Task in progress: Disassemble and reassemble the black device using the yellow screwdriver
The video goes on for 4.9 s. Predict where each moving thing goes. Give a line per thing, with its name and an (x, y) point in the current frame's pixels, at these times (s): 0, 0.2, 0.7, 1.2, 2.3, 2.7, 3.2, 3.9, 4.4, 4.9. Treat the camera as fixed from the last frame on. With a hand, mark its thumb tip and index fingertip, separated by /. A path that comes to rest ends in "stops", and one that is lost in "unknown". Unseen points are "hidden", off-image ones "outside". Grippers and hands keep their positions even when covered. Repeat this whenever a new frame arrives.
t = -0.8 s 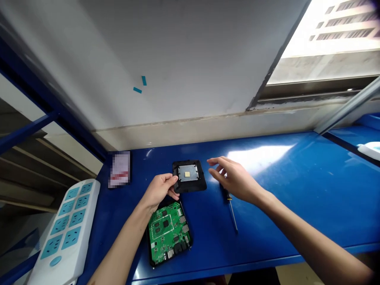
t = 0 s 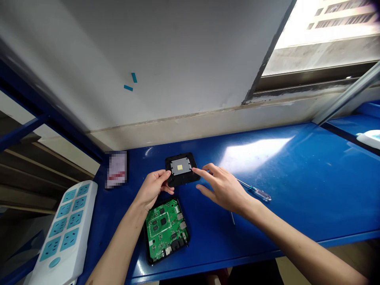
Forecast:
black device cover with metal plate: (182, 169) (182, 169) (183, 169) (183, 169) (186, 159) (179, 162) (178, 166) (172, 164) (198, 188) (207, 191)
yellow and black screwdriver: (232, 215) (232, 215) (232, 215) (232, 215) (232, 215) (232, 215) (232, 215) (232, 215) (232, 215) (228, 143)
left hand: (174, 173)/(175, 171) (173, 172)/(175, 172) (175, 171)/(174, 180) (174, 171)/(174, 181) (172, 164)/(171, 161) (178, 171)/(181, 164) (183, 177)/(182, 166) (180, 174)/(177, 163) (184, 189)/(198, 180) (195, 190)/(213, 181)
right hand: (199, 184)/(194, 167) (200, 182)/(195, 163) (202, 182)/(197, 170) (202, 182)/(199, 172) (201, 165)/(201, 163) (200, 165)/(199, 168) (198, 168)/(196, 170) (244, 176)/(243, 174) (223, 184)/(225, 175) (227, 144)/(231, 134)

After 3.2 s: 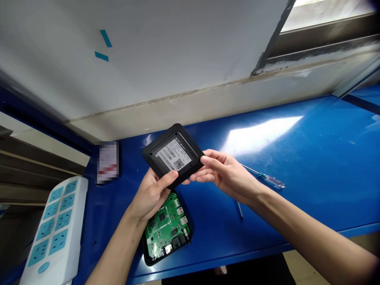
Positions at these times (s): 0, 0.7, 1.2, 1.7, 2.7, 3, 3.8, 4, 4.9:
black device cover with metal plate: (174, 155) (166, 153) (200, 180) (211, 183) (217, 186) (220, 184) (220, 187) (220, 186) (213, 177)
yellow and black screwdriver: (239, 207) (239, 207) (239, 207) (243, 119) (228, 133) (231, 135) (230, 139) (229, 139) (236, 134)
left hand: (180, 168)/(180, 155) (177, 165)/(173, 151) (183, 182)/(199, 172) (196, 182)/(218, 172) (198, 189)/(207, 186) (211, 206)/(205, 172) (218, 206)/(206, 178) (216, 205)/(209, 179) (207, 198)/(201, 177)
right hand: (199, 157)/(197, 159) (255, 163)/(253, 160) (228, 172)/(231, 162) (237, 123)/(241, 110) (222, 143)/(228, 124) (223, 145)/(231, 125) (221, 151)/(230, 127) (220, 150)/(228, 128) (228, 138)/(234, 129)

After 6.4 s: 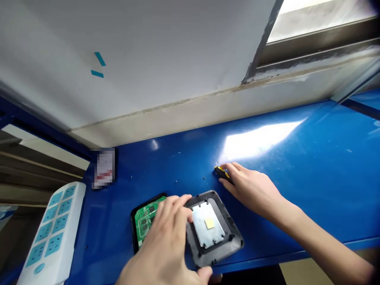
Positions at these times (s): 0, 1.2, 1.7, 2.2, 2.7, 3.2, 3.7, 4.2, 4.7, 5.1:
black device cover with metal plate: (213, 228) (213, 221) (213, 221) (213, 221) (213, 221) (213, 220) (211, 213) (217, 222) (213, 220) (213, 219)
yellow and black screwdriver: (223, 174) hidden (230, 169) (230, 169) (230, 169) (230, 169) (230, 169) (220, 158) (248, 179) (234, 178)
black device body with green circuit board: (148, 222) (148, 222) (148, 222) (151, 232) (145, 227) (142, 222) stops
left hand: (193, 259)/(191, 225) (181, 174)/(179, 167) (159, 173)/(163, 169) (148, 243)/(137, 204) (146, 239)/(136, 199) (212, 251)/(206, 221) (227, 231)/(198, 203) (207, 250)/(210, 208) (211, 240)/(196, 200) (211, 241)/(196, 198)
right hand: (222, 179)/(222, 173) (193, 171)/(194, 165) (212, 159)/(213, 159) (245, 183)/(246, 179) (248, 179)/(249, 179) (252, 179)/(249, 175) (252, 168)/(248, 166) (219, 164)/(221, 155) (252, 183)/(249, 162) (230, 181)/(229, 165)

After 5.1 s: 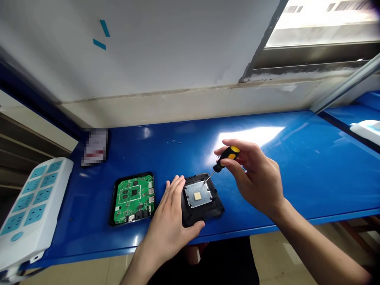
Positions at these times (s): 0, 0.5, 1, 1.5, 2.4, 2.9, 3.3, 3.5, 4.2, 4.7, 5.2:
yellow and black screwdriver: (224, 161) (220, 164) (216, 166) (215, 167) (217, 166) (215, 165) (219, 166) (221, 166) (221, 166) (222, 166) (222, 160)
right hand: (221, 159)/(222, 143) (224, 164)/(214, 147) (214, 161)/(211, 155) (209, 168)/(206, 158) (213, 165)/(205, 150) (205, 165)/(200, 153) (209, 166)/(206, 157) (216, 164)/(209, 149) (217, 162)/(209, 148) (209, 165)/(208, 151) (217, 161)/(210, 143)

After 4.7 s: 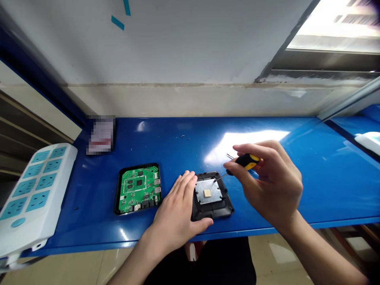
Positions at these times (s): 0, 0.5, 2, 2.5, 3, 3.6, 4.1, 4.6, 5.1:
yellow and black screwdriver: (240, 165) (240, 158) (229, 141) (229, 143) (233, 144) (244, 140) (260, 173) (256, 175) (254, 181)
left hand: (206, 219)/(199, 177) (206, 218)/(199, 177) (204, 217)/(197, 177) (208, 217)/(204, 174) (208, 214)/(199, 171) (209, 209)/(198, 167) (206, 209)/(196, 170) stops
right hand: (231, 162)/(235, 147) (240, 159)/(237, 139) (233, 134)/(238, 129) (233, 135)/(236, 131) (237, 136)/(238, 131) (249, 135)/(253, 128) (251, 175)/(262, 152) (250, 178)/(257, 154) (249, 181)/(245, 165)

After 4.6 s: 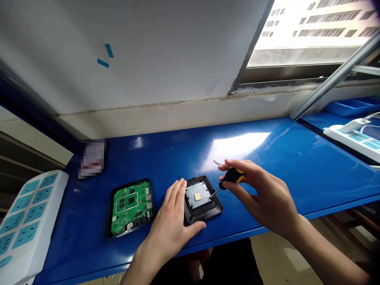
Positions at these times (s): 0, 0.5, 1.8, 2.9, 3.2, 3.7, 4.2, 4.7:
right hand: (226, 182)/(224, 161) (224, 185)/(216, 171) (222, 181)/(218, 168) (226, 180)/(218, 168) (221, 181)/(216, 170) (229, 185)/(222, 168) (227, 181)/(223, 171) (229, 183)/(223, 168)

